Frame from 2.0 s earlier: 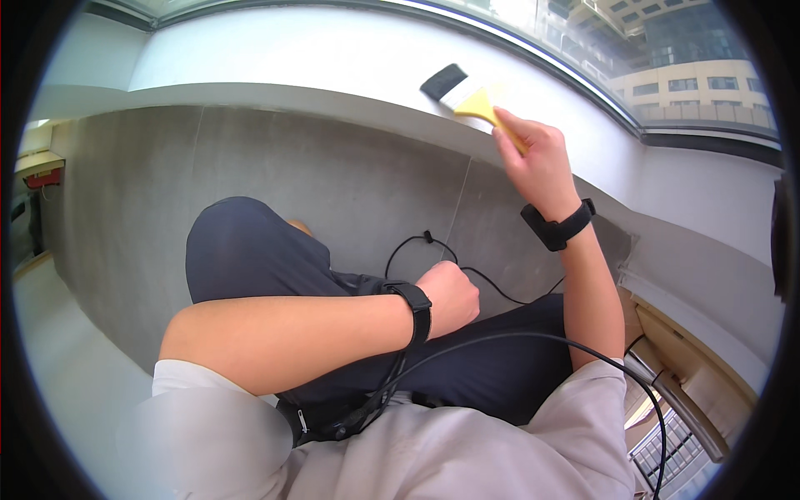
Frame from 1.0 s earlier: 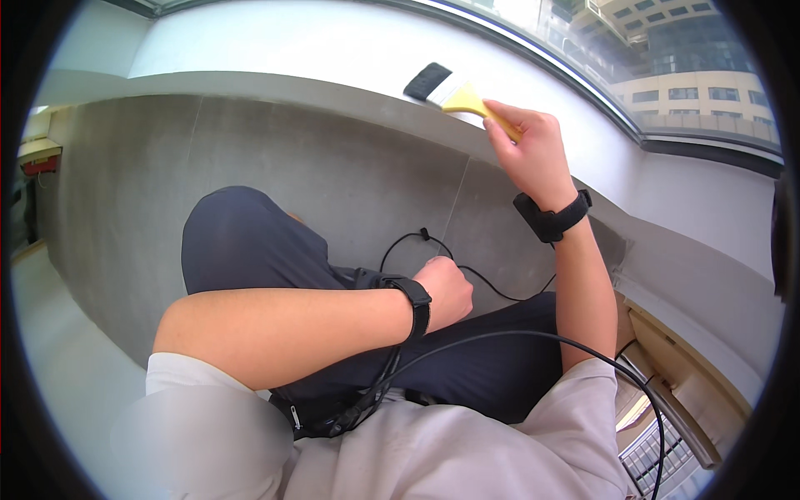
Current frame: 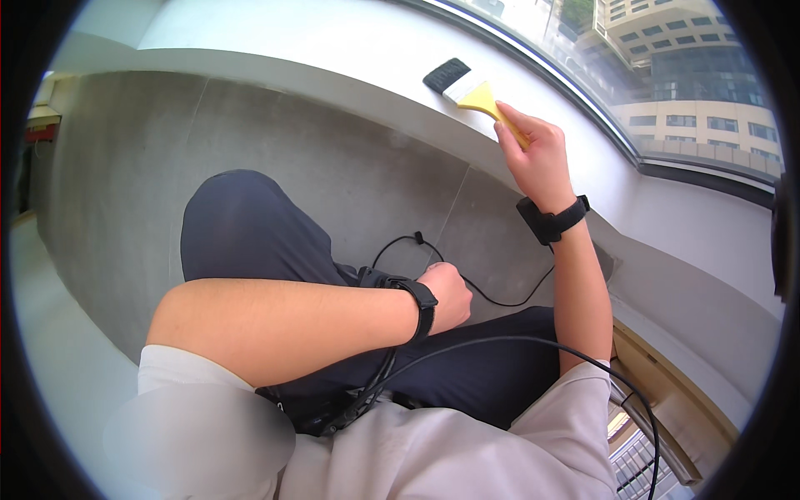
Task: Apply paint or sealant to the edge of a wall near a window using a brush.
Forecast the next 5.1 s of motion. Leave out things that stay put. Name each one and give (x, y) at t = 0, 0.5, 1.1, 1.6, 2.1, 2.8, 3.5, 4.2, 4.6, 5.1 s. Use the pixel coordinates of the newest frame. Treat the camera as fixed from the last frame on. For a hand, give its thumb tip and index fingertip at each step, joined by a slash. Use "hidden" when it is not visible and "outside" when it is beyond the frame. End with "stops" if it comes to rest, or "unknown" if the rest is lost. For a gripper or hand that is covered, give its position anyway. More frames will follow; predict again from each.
yellow-handled paintbrush with black bristles: (479, 99) (513, 99) (538, 125) (537, 143) (619, 196) (575, 152) (520, 146) (532, 157) (524, 145) (519, 154)
right hand: (505, 125)/(503, 106) (524, 134)/(526, 117) (555, 148)/(556, 139) (549, 172)/(549, 179) (623, 209)/(616, 211) (580, 177)/(576, 185) (537, 181)/(537, 166) (551, 184)/(550, 166) stops

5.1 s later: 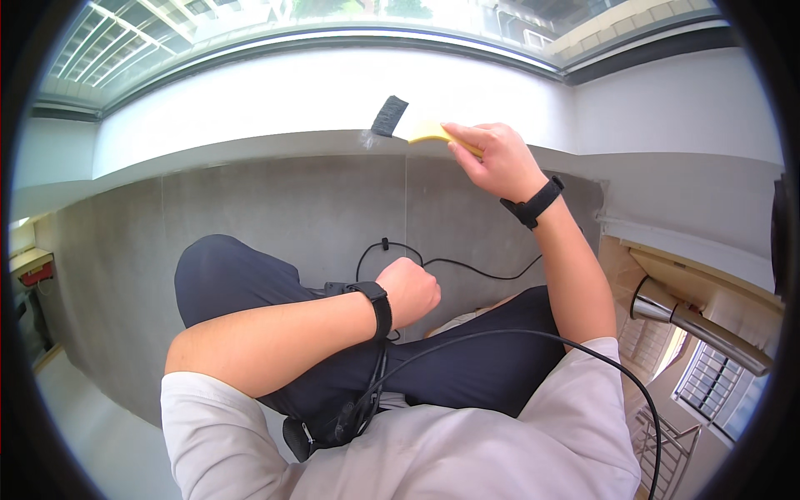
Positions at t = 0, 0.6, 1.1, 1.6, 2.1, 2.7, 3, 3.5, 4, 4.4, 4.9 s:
yellow-handled paintbrush with black bristles: (426, 130) (452, 87) (403, 94) (347, 110) (523, 154) (432, 148) (442, 154) (425, 162) (452, 157) (467, 155) (431, 151)
left hand: (410, 301)/(410, 296) (409, 303)/(407, 298) (414, 303)/(414, 296) (422, 296)/(418, 289) (419, 304)/(412, 292) (409, 284)/(410, 274) (439, 311)/(446, 298) (452, 312)/(467, 296) (445, 323)/(457, 312) (438, 336)/(447, 327) (438, 333)/(447, 323)
right hand: (464, 138)/(457, 125) (474, 103)/(473, 89) (432, 102)/(435, 93) (373, 116)/(380, 119) (531, 175)/(527, 179) (427, 176)/(436, 179) (442, 182)/(450, 183) (434, 196)/(443, 181) (443, 189)/(456, 171) (453, 183)/(466, 165) (435, 186)/(447, 170)

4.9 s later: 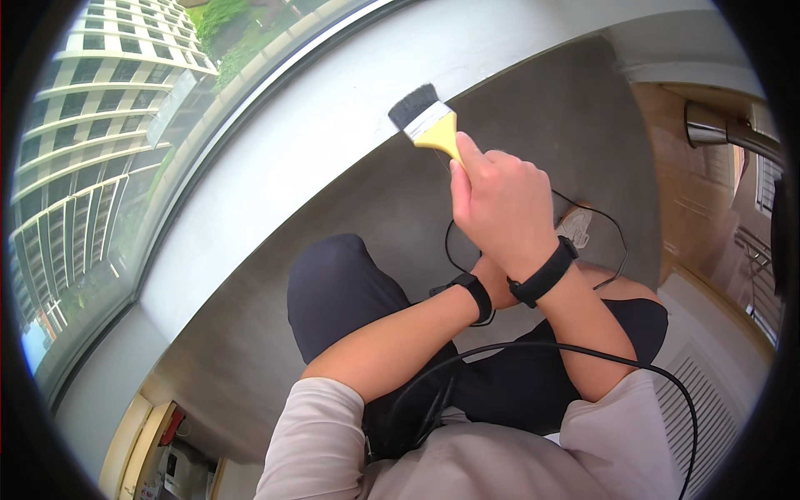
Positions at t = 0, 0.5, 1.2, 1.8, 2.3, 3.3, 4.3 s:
yellow-handled paintbrush with black bristles: (439, 134) (460, 128) (494, 112) (439, 140) (412, 147) (518, 58) (500, 73)
left hand: (537, 279)/(540, 264) (536, 278)/(540, 265) (522, 279)/(525, 268) (541, 277)/(539, 265) (531, 277)/(534, 269) (516, 280)/(517, 262) (522, 281)/(525, 265)
right hand: (466, 167)/(466, 142) (490, 157)/(492, 135) (496, 151)/(505, 145) (472, 161)/(480, 158) (445, 166)/(457, 166) (527, 83)/(532, 92) (524, 96)/(519, 81)

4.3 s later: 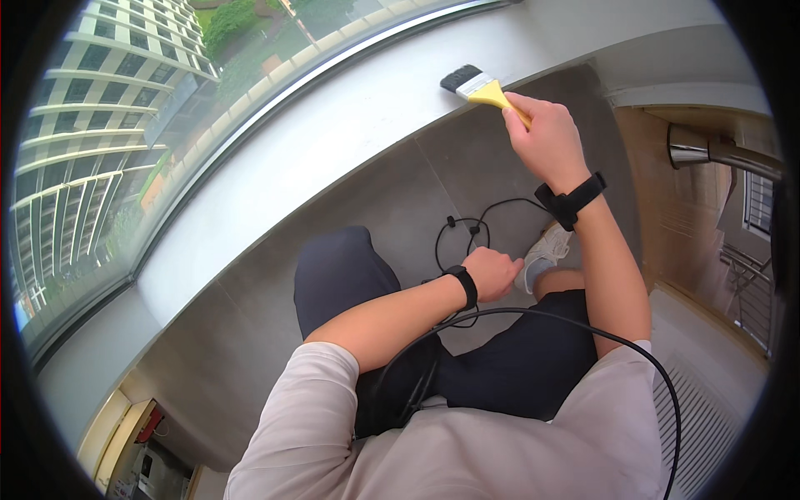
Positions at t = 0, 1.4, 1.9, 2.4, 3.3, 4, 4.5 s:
yellow-handled paintbrush with black bristles: (488, 94) (515, 84) (443, 89) (537, 39) (510, 72) (538, 77) (505, 112)
left hand: (504, 282)/(507, 268) (503, 280)/(506, 264) (501, 279)/(502, 264) (503, 280)/(503, 265) (503, 277)/(502, 265) (482, 262)/(479, 248) (459, 220)/(451, 206)
right hand: (506, 113)/(503, 100) (526, 98)/(529, 98) (473, 100)/(466, 93) (559, 55)/(558, 62) (536, 76)/(529, 69) (558, 92)/(552, 86) (521, 128)/(529, 130)

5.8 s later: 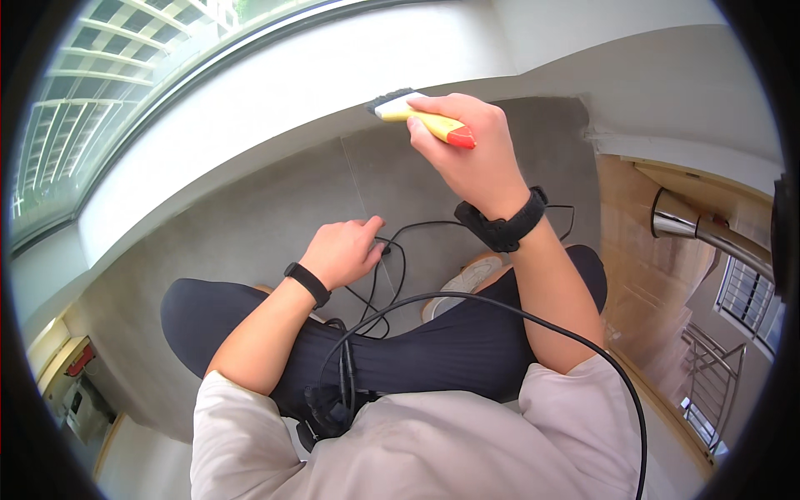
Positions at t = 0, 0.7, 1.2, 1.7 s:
yellow-handled paintbrush with black bristles: (415, 115) (468, 91) (498, 90) (452, 95)
right hand: (416, 127)/(417, 108) (460, 100)/(464, 84) (494, 96)/(499, 81) (440, 109)/(447, 90)

